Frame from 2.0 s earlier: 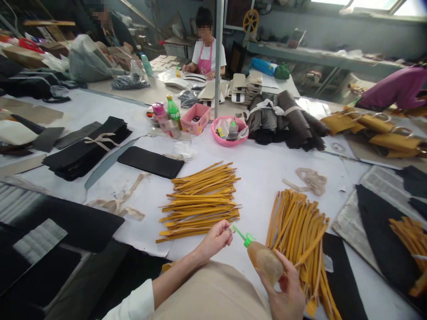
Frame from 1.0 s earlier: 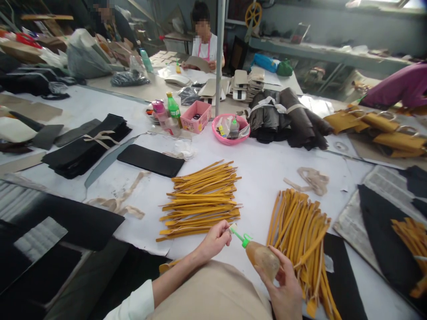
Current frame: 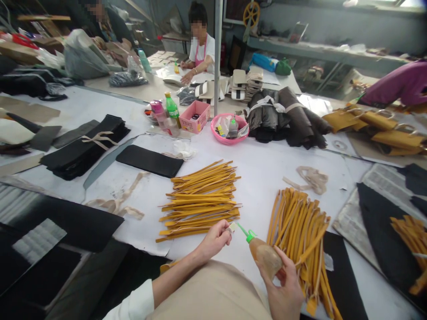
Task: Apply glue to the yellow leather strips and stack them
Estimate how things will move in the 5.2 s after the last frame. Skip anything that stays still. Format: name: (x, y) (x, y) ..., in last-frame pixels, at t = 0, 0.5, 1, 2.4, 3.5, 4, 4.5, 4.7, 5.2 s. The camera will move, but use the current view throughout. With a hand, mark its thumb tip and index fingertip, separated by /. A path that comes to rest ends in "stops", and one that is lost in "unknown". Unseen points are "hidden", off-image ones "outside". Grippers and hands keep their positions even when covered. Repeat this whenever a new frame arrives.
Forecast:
glue bottle with green nozzle: (264, 255) (267, 257) (261, 262) (272, 241) (262, 193) stops
smaller bundle of yellow leather strips: (200, 201) (200, 201) (200, 201) (200, 201) (200, 201) (200, 201) (202, 191) (204, 194) (195, 193)
yellow leather strip: (199, 248) (199, 248) (200, 248) (207, 237) (214, 231) (211, 226) hidden hidden hidden
left hand: (232, 232)/(229, 234) (232, 230)/(229, 233) (234, 227)/(229, 232) (241, 221)/(235, 229) (228, 236)/(233, 223) (200, 225)/(205, 233) (199, 198)/(210, 203) (198, 195)/(207, 197) (194, 188)/(193, 185)
right hand: (262, 263)/(276, 251) (263, 264)/(278, 251) (259, 270)/(273, 254) (283, 242)/(269, 236) (254, 192)/(258, 190) (230, 187)/(232, 182) (195, 174)/(196, 172) (193, 184)/(198, 185) (191, 190)/(191, 185)

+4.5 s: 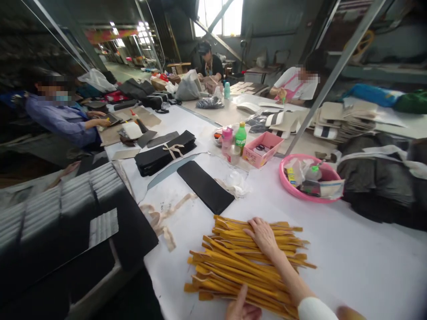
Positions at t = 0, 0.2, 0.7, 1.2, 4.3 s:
smaller bundle of yellow leather strips: (248, 265) (250, 272) (243, 276) (201, 212) hidden
left hand: (243, 279)/(255, 293) (243, 273)/(252, 277) (246, 275)/(242, 255) (203, 210)/(206, 201) outside
right hand: (245, 229)/(247, 225) (238, 243)/(244, 247) (236, 264)/(238, 251) (204, 200)/(207, 198) unknown

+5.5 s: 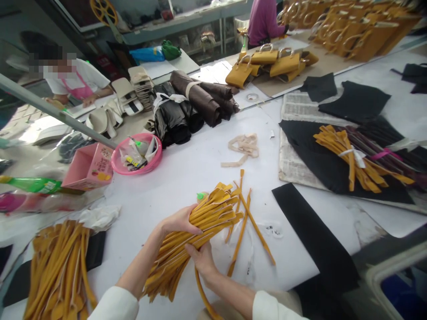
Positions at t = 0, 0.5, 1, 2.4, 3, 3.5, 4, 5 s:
glue bottle with green nozzle: (202, 197) (202, 197) (202, 197) (202, 197) (202, 197) (202, 197) (202, 197) (213, 197)
larger bundle of yellow leather strips: (190, 238) (185, 235) (184, 236) (199, 280) stops
bunch of three yellow leather strips: (246, 218) (246, 218) (246, 218) (240, 201) (194, 233) (188, 238) stops
translucent white plastic tie: (270, 232) (270, 232) (270, 232) (270, 232) (270, 232) (270, 232) (273, 223) (281, 203)
left hand: (201, 233)/(208, 211) (198, 236)/(198, 218) (205, 236)/(198, 217) (213, 287)/(206, 254) (215, 295)/(209, 259) (215, 286)/(205, 253) (211, 273)/(199, 247) (198, 231)/(198, 228)
right hand: (187, 242)/(193, 225) (174, 245)/(175, 240) unknown

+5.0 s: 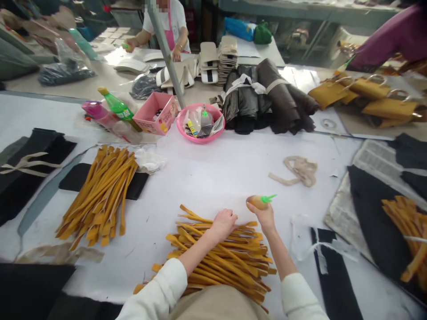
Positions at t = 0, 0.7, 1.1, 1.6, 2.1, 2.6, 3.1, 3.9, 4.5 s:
glue bottle with green nozzle: (258, 203) (284, 250) (262, 271) (265, 285) (275, 291) (286, 308) (286, 311) outside (277, 316)
yellow leather strip: (219, 223) (215, 228) (190, 253) (187, 289) outside outside outside outside outside
left hand: (234, 225)/(235, 223) (242, 217)/(244, 221) (228, 245)/(233, 250) (226, 271)/(224, 284) (234, 271)/(221, 286) (239, 289)/(238, 296) (232, 289)/(233, 299) (233, 304)/(233, 314) (235, 302)/(233, 309)
right hand: (252, 199)/(253, 197) (278, 254)/(277, 245) (263, 283)/(258, 260) (269, 308)/(263, 282) outside/(281, 291) outside/(292, 307) outside/(301, 309) outside outside

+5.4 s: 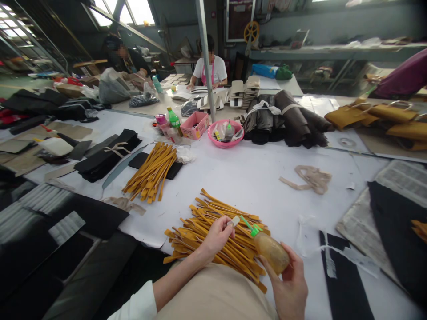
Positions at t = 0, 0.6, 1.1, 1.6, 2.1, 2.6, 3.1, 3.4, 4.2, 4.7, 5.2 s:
glue bottle with green nozzle: (270, 250) (269, 249) (266, 248) (263, 244) (266, 244) (262, 243) (296, 245) (300, 248) (296, 244) (287, 245) (281, 248)
yellow leather strip: (204, 242) (202, 239) (204, 240) (204, 239) (204, 238) (204, 236) (201, 202) (229, 178) (231, 172) stops
yellow leather strip: hidden hidden hidden hidden hidden hidden hidden hidden (226, 203) (207, 215) (198, 239)
left hand: (234, 224)/(234, 230) (234, 216)/(233, 224) (235, 220)/(235, 227) (236, 217)/(235, 224) (236, 217)/(235, 224) (236, 213)/(235, 220) (236, 186)/(237, 188) (256, 177)/(255, 175) (252, 206)/(251, 208) (245, 211)/(233, 218) (236, 216)/(235, 222)
right hand: (264, 256)/(279, 242) (264, 256)/(278, 243) (261, 255)/(272, 238) (261, 251)/(273, 239) (260, 246)/(274, 235) (260, 250)/(270, 237) (299, 245)/(296, 238) (302, 248)/(300, 244) (298, 243)/(297, 238) (286, 246)/(289, 238) (279, 253)/(286, 241)

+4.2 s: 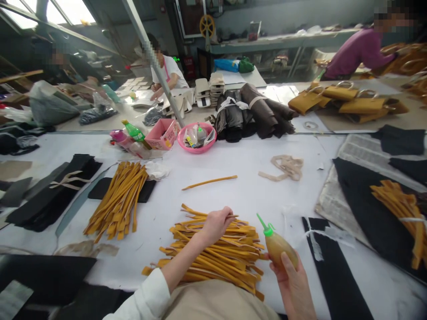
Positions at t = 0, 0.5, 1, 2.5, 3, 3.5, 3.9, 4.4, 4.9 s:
glue bottle with green nozzle: (280, 251) (271, 257) (265, 265) (253, 257) (257, 265) (254, 254) (251, 257) (279, 255) (284, 249)
yellow leather strip: (204, 222) (180, 248) (171, 284) (181, 278) (181, 277) (180, 277) (181, 272) (174, 256) (204, 188)
left hand: (232, 218)/(231, 220) (223, 230)/(211, 243) (214, 238)/(213, 247) (218, 239)/(215, 245) (216, 236)/(214, 242) (216, 236)/(214, 241) (217, 233)/(215, 239) (209, 221)/(213, 215) (233, 186)/(231, 180)
right hand: (281, 251)/(280, 242) (270, 261)/(273, 246) (262, 273)/(270, 252) (249, 270)/(262, 250) (251, 277)/(264, 254) (252, 264)/(263, 245) (249, 265)/(258, 244) (287, 255)/(275, 245) (288, 248)/(283, 240)

